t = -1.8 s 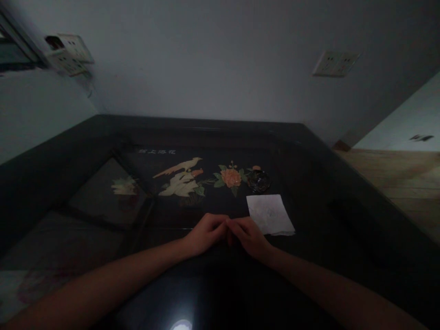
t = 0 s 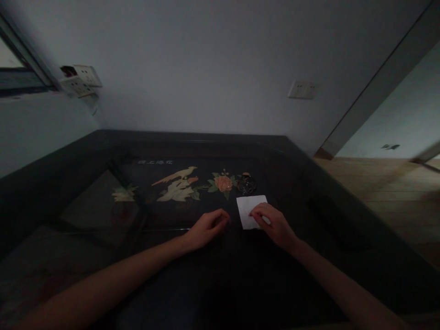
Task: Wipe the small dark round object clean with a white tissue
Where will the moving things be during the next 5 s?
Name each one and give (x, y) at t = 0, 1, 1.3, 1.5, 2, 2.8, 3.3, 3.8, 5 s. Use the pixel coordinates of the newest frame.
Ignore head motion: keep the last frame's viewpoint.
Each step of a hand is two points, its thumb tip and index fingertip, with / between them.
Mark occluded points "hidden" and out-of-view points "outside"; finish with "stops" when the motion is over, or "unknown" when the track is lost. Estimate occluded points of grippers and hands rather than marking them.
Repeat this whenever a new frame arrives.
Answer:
small dark round glass ashtray: (247, 184) (248, 184) (247, 184) (247, 183) (211, 176) (174, 179) stops
white tissue: (253, 212) (253, 212) (256, 213) (256, 212) (256, 212) (249, 202) (197, 200) (197, 194) (168, 210)
left hand: (228, 221)/(229, 224) (251, 195)/(249, 174) (252, 195)/(245, 173) (251, 193)/(245, 174) (219, 184)/(211, 164) (182, 185)/(172, 171) (182, 186)/(173, 171) (181, 187)/(172, 172) (162, 174)/(162, 163)
right hand: (252, 215)/(250, 219) (256, 220)/(253, 209) (257, 233)/(252, 210) (260, 237)/(251, 211) (269, 225)/(250, 213) (259, 210)/(250, 204) (213, 209)/(200, 202) (208, 206)/(201, 205) (177, 218)/(167, 209)

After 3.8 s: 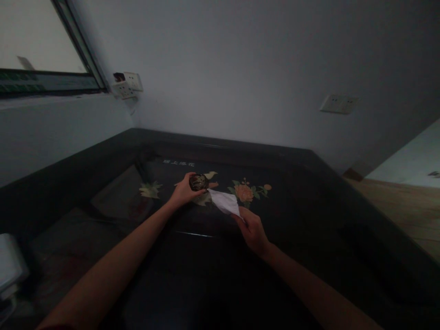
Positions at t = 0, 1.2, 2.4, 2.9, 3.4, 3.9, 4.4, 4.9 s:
small dark round glass ashtray: (198, 182) (198, 184) (201, 182) (201, 185) (206, 188) stops
white tissue: (225, 203) (194, 214) (197, 214) (199, 216) stops
left hand: (204, 191)/(196, 175) (189, 177)/(189, 165) (211, 222)/(217, 206) (209, 226)/(218, 208) (212, 228)/(218, 207) (212, 227)/(219, 208) (254, 245)/(251, 258) (257, 242)/(251, 262)
right hand: (234, 216)/(226, 214) (200, 223)/(191, 213) (199, 193)/(203, 172) (197, 195)/(202, 174) (204, 199)/(207, 176) (206, 196)/(211, 175) (251, 220)/(254, 238) (250, 232)/(253, 257)

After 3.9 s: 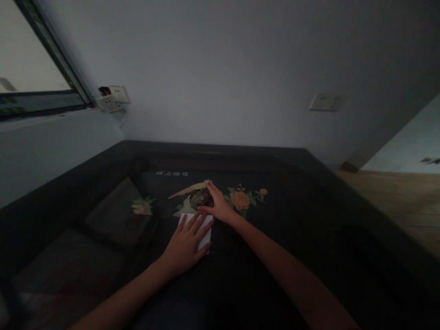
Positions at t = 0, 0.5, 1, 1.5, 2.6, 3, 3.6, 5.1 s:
left hand: (207, 243)/(214, 221) (250, 261)/(248, 276) stops
right hand: (200, 209)/(205, 186) (245, 235)/(251, 253) (245, 248)/(250, 273) (245, 250)/(249, 274) stops

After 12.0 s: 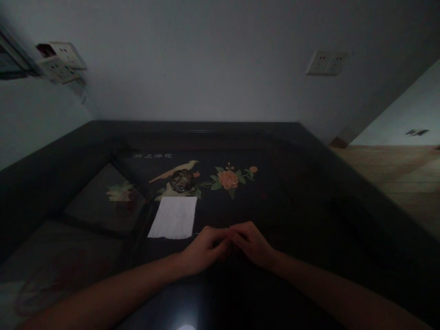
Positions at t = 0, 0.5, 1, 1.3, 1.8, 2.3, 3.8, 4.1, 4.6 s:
small dark round glass ashtray: (181, 181) (181, 181) (181, 181) (181, 181) (181, 181) (182, 182) (194, 185) (216, 187) (224, 191)
white tissue: (173, 217) (173, 217) (173, 217) (173, 217) (173, 217) (173, 217) (203, 225) (226, 226) (238, 226)
left hand: (233, 239)/(230, 255) (233, 240)/(230, 254) (233, 239)/(231, 253) (234, 237)/(231, 251) (178, 181)/(181, 175) (181, 185)/(175, 169) (200, 195)/(192, 175) (220, 198)/(213, 176) (227, 204)/(221, 180)
right hand: (225, 230)/(234, 250) (226, 231)/(233, 249) (226, 230)/(231, 248) (226, 229)/(227, 247) (218, 205)/(217, 220) (189, 197)/(198, 188) (214, 206)/(210, 199) (236, 208)/(229, 202) (243, 207)/(236, 203)

